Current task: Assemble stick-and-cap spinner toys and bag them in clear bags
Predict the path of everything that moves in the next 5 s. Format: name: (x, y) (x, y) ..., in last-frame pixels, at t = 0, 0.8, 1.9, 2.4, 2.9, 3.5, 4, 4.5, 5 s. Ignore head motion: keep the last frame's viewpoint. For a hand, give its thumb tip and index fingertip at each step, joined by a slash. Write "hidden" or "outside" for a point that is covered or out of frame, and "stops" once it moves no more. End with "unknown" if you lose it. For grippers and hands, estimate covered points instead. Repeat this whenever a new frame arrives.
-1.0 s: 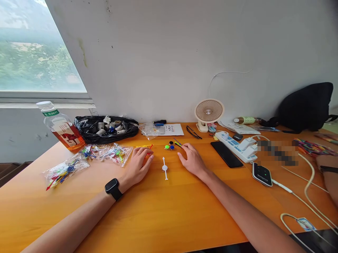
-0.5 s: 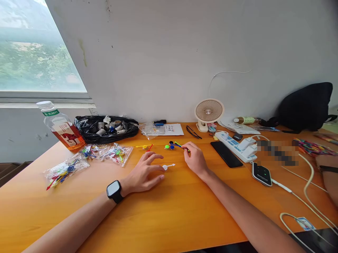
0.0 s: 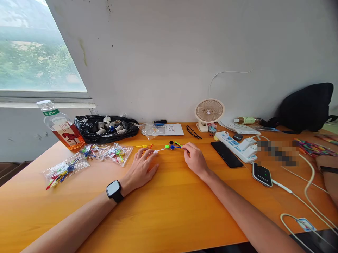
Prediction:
blue arrow stick: (178, 146) (170, 161) (166, 167) (165, 169) (168, 168) (169, 169) (168, 173) (166, 168) (165, 172)
blue round cap: (172, 147) (163, 169) (163, 170) (163, 171) (167, 170) (167, 169) (167, 174) (164, 170) (164, 172)
left hand: (157, 165)/(160, 155) (163, 177)/(166, 158) (159, 168)/(163, 169) (161, 172)/(165, 172) (162, 175)/(169, 172) (163, 177)/(169, 163) (160, 169)/(165, 157) (164, 172)/(166, 171) (156, 163)/(160, 154)
right hand: (187, 150)/(180, 150) (177, 157)/(173, 158) (169, 166)/(169, 168) (169, 170)/(169, 170) (172, 170)/(173, 170) (174, 153)/(175, 161) (177, 149)/(187, 166) (171, 162)/(169, 161) (181, 147)/(186, 158)

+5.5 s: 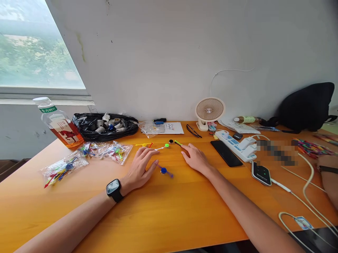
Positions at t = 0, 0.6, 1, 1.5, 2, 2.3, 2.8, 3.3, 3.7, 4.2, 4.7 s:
blue arrow stick: (166, 172) (166, 172) (166, 168) (155, 155) (151, 154) stops
blue round cap: (164, 171) (164, 171) (165, 170) (158, 163) (153, 156) (150, 152) stops
black arrow stick: (178, 144) (178, 148) (186, 147) (178, 142) (177, 142) (176, 143) (177, 149) (175, 150) (172, 156) (165, 159) (164, 161)
black round cap: (171, 141) (171, 141) (171, 141) (171, 141) (171, 141) (171, 141) (173, 148) (175, 153) (164, 173) (173, 166) (169, 167)
left hand: (157, 161)/(161, 154) (159, 165)/(164, 157) (162, 171)/(166, 162) (159, 167)/(162, 157) (159, 167)/(163, 154) (163, 177)/(172, 170) (164, 180)/(171, 166) (163, 178)/(168, 159) (163, 177)/(166, 155) (164, 180)/(170, 176) (164, 179)/(169, 167)
right hand: (183, 151)/(181, 147) (183, 151)/(181, 150) (184, 147)/(182, 149) (184, 146)/(178, 146) (178, 151)/(174, 146) (177, 151)/(174, 147) (181, 147)/(183, 154) (181, 147)/(182, 153) (180, 146)/(180, 157) (171, 160)/(172, 164) (170, 167)/(167, 166)

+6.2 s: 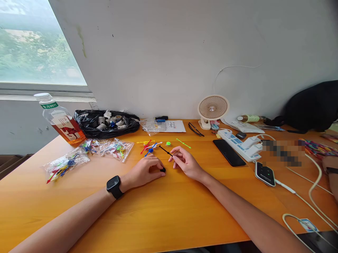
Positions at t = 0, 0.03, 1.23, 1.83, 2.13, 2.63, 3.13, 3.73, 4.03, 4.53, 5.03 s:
black arrow stick: (166, 151) (166, 151) (162, 168) (161, 170) (161, 170) (164, 170) stops
left hand: (165, 174)/(161, 173) (165, 174)/(162, 173) (165, 174)/(162, 172) (164, 174)/(161, 172) (164, 174)/(161, 172) (163, 175)/(164, 170) (157, 159)/(159, 155) (150, 149)/(151, 146) (150, 149)/(151, 147) stops
right hand: (172, 157)/(171, 155) (172, 157)/(171, 155) (169, 166)/(168, 166) (164, 170)/(167, 169) (165, 170)/(168, 168) (165, 162)/(169, 166) (175, 150)/(189, 163) (185, 149)/(182, 147) (184, 149)/(182, 147) (187, 148)/(186, 149) (185, 148)/(178, 146)

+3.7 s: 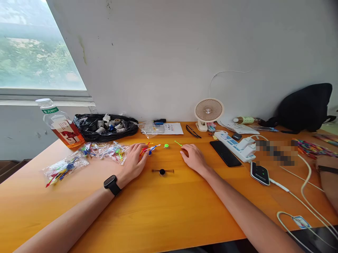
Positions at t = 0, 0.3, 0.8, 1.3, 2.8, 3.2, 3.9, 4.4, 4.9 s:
black arrow stick: (163, 171) (163, 171) (163, 171) (163, 171) (165, 170) (158, 163) (158, 151) stops
black round cap: (162, 171) (162, 171) (162, 171) (162, 171) (163, 171) (158, 163) (157, 150) stops
green arrow stick: (178, 143) (181, 147) (181, 146) (176, 141) (172, 146) (175, 153) (167, 171) (164, 167) (164, 167)
green round cap: (166, 145) (166, 145) (166, 145) (166, 145) (168, 146) (171, 154) (162, 175) (161, 169) (161, 169)
left hand: (148, 151)/(149, 148) (149, 151)/(149, 149) (149, 151)/(150, 151) (149, 152)/(151, 152) (161, 171)/(164, 165) (157, 164)/(160, 162) (160, 169)/(164, 158) (161, 172)/(165, 162) (162, 171)/(164, 169)
right hand: (182, 151)/(180, 149) (182, 151)/(180, 148) (185, 149)/(184, 151) (182, 150)/(176, 148) (175, 153)/(173, 151) (178, 148)/(183, 158) (167, 165)/(176, 174) (166, 171)/(166, 173) (167, 169)/(165, 171)

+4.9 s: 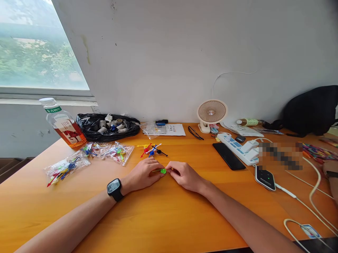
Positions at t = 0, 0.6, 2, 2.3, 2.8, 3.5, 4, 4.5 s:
green arrow stick: (166, 169) (164, 171) (165, 171) (165, 171) (163, 171) (164, 171) (166, 174) (154, 158)
left hand: (163, 173)/(166, 171) (163, 174)/(165, 173) (156, 160)/(159, 156) (155, 158)/(158, 156) (156, 159)/(159, 155) (158, 164)/(162, 160) (162, 175)/(167, 171) (156, 161)/(159, 156)
right hand: (169, 171)/(167, 174) (171, 172)/(169, 178) (174, 157)/(176, 163) (172, 174)/(179, 170) (175, 166)/(178, 169) (185, 160)/(180, 159) (185, 162)/(185, 163) (180, 165)/(174, 167)

